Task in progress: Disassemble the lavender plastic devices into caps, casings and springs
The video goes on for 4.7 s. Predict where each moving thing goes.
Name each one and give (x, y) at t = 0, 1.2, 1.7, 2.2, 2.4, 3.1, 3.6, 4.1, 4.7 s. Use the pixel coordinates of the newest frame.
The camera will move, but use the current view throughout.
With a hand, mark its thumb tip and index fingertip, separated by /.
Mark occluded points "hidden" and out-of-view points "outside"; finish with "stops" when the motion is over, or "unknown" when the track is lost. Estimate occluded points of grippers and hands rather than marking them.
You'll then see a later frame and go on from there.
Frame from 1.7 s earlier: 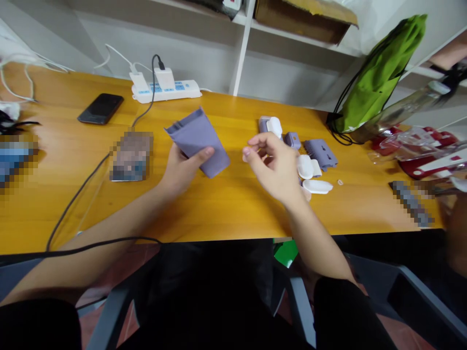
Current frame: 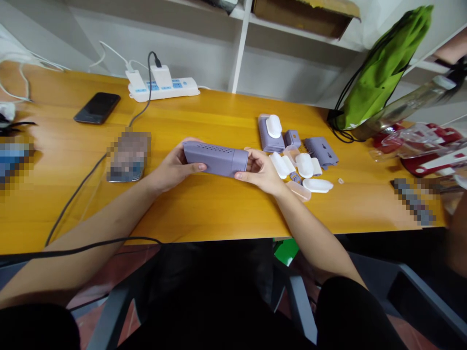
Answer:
lavender plastic device: (216, 159) (222, 171) (224, 172) (226, 173) (226, 173) (218, 174) (217, 177) (214, 168) (237, 156)
left hand: (209, 166)/(203, 146) (226, 178)/(225, 156) (228, 181)/(223, 141) (230, 180)/(225, 141) (230, 181)/(225, 142) (221, 164)/(220, 153) (219, 165)/(219, 155) (214, 151)/(213, 148) (222, 168)/(222, 160)
right hand: (233, 179)/(241, 164) (234, 162)/(229, 147) (235, 162)/(233, 148) (236, 158)/(235, 148) (236, 159)/(238, 146) (215, 183)/(224, 139) (212, 186)/(221, 143) (211, 184)/(217, 162) (229, 168)/(236, 154)

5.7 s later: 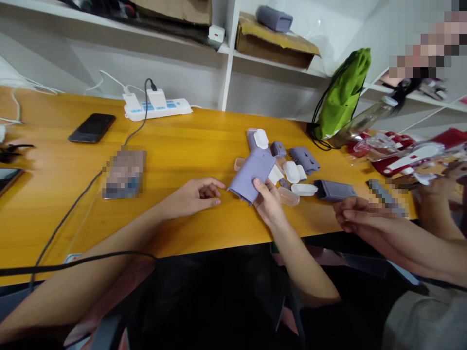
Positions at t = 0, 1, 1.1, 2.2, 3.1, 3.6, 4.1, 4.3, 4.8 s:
lavender plastic device: (252, 175) (297, 180) (310, 179) hidden hidden hidden hidden hidden hidden
lavender casing with two keyhole slots: (254, 142) (254, 142) (254, 142) (254, 142) (257, 149) (244, 134) (200, 204) (197, 205) (199, 208)
white oval brush attachment: (261, 138) (261, 138) (261, 138) (261, 138) (259, 136) (246, 123) (211, 202) stops
left hand: (221, 202)/(223, 190) (223, 204)/(225, 198) (223, 204)/(225, 198) (218, 204)/(222, 208) (219, 206)/(219, 210) (218, 191)/(211, 160) (211, 217)/(214, 175) (210, 215)/(215, 175) (209, 213)/(211, 193)
right hand: (254, 180)/(251, 177) (293, 191)/(292, 177) (299, 193)/(297, 178) (224, 205)/(227, 209) (250, 144)/(264, 131) (237, 144)/(238, 117) (209, 217)/(198, 198) (203, 212)/(198, 200) (203, 206)/(201, 203)

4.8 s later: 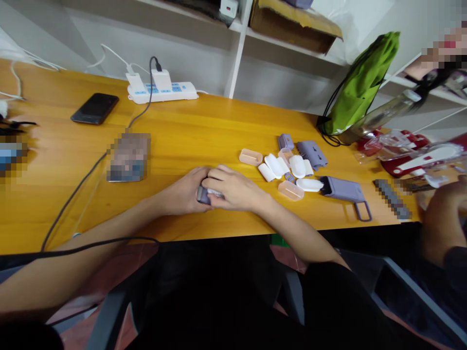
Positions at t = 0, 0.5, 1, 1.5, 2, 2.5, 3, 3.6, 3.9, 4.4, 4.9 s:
lavender casing with two keyhole slots: (206, 195) (215, 190) (221, 193) (223, 191) (224, 191) (227, 208) (237, 208) (240, 196) (225, 183) (212, 180) (215, 183)
white oval brush attachment: (215, 193) (226, 188) (226, 186) (253, 174) (265, 177) stops
translucent pink cap: hidden (202, 189) (201, 190) (198, 187) (200, 187) (201, 187) (231, 170) (250, 165) stops
white roller insert: hidden hidden hidden hidden hidden (206, 203) (217, 203) (218, 188) (203, 170) (210, 154) (219, 158)
left hand: (212, 202)/(215, 182) (214, 204)/(217, 177) (215, 206)/(218, 177) (207, 208)/(213, 174) (209, 205)/(216, 175) (202, 204)/(211, 174) (236, 184)/(242, 158) (219, 187)/(225, 163) (213, 187)/(210, 167) (217, 160)/(216, 153) (228, 155)/(221, 158)
right hand: (207, 195)/(205, 192) (218, 202)/(214, 176) (220, 197)/(219, 181) (251, 176)/(250, 169) (227, 204)/(230, 174) (226, 226)/(228, 192) (233, 228)/(236, 193) (236, 215)/(239, 179) (215, 208)/(227, 167) (216, 174)/(225, 149) (218, 181)/(231, 159)

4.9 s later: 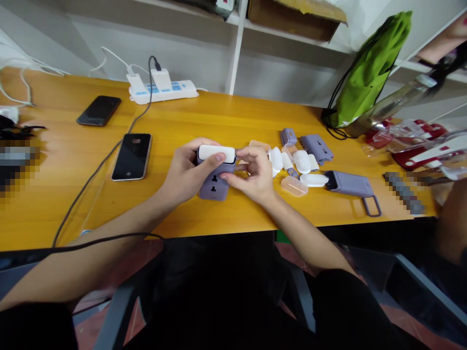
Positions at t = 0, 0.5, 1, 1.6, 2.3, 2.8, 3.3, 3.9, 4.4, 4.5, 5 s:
lavender casing with two keyhole slots: (215, 180) (227, 181) (246, 203) (243, 189) (205, 187) stops
translucent pink cap: (259, 146) (259, 146) (259, 146) (259, 146) (255, 147) (261, 133) (249, 134) (258, 130) (268, 142) stops
white roller insert: (217, 154) (217, 113) (263, 146) (264, 149) (255, 149) (262, 135) (258, 140) (270, 136) (274, 139) (275, 140) (279, 143)
lavender end cap: hidden hidden hidden (244, 214) (228, 179) (231, 183) stops
left hand: (227, 151)/(220, 154) (225, 107)/(218, 122) (266, 151)/(265, 144) (237, 131)/(241, 139) (215, 197)/(221, 168) (216, 196)/(225, 163) (251, 152)/(253, 124) (256, 144)/(259, 120) (265, 156)/(267, 137) (265, 153)/(269, 126) (198, 212)/(201, 179)
right hand: (218, 178)/(232, 156) (232, 183)/(243, 156) (258, 191)/(262, 171) (254, 173)/(259, 158) (260, 151)/(254, 142) (262, 124)/(260, 128) (255, 133)/(257, 132) (270, 138)/(270, 134) (276, 140)/(274, 142) (278, 139)/(275, 142) (223, 203)/(212, 169)

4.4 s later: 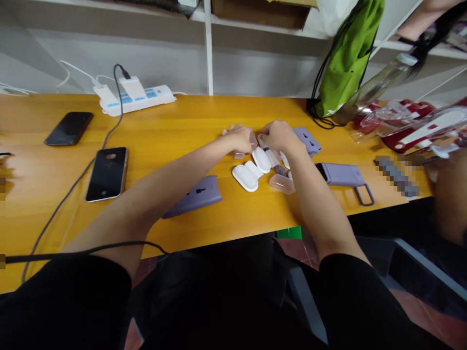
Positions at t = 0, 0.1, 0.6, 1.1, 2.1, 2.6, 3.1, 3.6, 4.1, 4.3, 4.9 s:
lavender casing with two keyhole slots: (196, 195) (196, 195) (193, 194) (197, 151) (198, 172) (189, 169) (182, 175) (174, 183) (179, 178) (190, 181) (161, 176)
lavender end cap: (216, 189) (216, 189) (217, 188) (190, 120) (220, 169) (228, 164) (254, 152) (257, 153) (255, 152) (252, 153) (242, 160)
metal coil spring: hidden hidden hidden hidden hidden (213, 166) (220, 161) (225, 157) (223, 148) (220, 152) (229, 165)
left hand: (252, 154)/(252, 135) (250, 152)/(252, 123) (183, 223)/(185, 187) (201, 179)/(191, 134) (190, 180)/(203, 156) (185, 180)/(193, 152) unknown
right hand: (261, 137)/(260, 139) (263, 136)/(260, 139) (207, 211)/(193, 176) (189, 191)/(190, 160) (217, 175)/(211, 150) (223, 167)/(217, 152) (249, 149)/(244, 144) (255, 150)/(253, 143) (252, 151)/(253, 144) (249, 153)/(247, 144) (240, 158)/(235, 148)

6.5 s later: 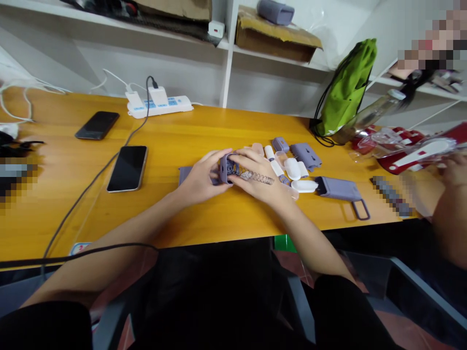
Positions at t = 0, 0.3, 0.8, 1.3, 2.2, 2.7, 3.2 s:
metal coil spring: (252, 176) (248, 176) (255, 177) (248, 188) (259, 178) (253, 164) (249, 182)
left hand: (231, 184)/(235, 151) (229, 184)/(235, 154) (226, 185)/(235, 155) (226, 188)/(235, 159) (227, 193)/(235, 163) (225, 181)/(226, 148) (231, 177)/(225, 150)
right hand: (229, 175)/(225, 159) (229, 176)/(225, 165) (229, 176)/(229, 168) (228, 178)/(225, 173) (230, 180)/(230, 178) (240, 172)/(242, 151) (224, 171)/(230, 164)

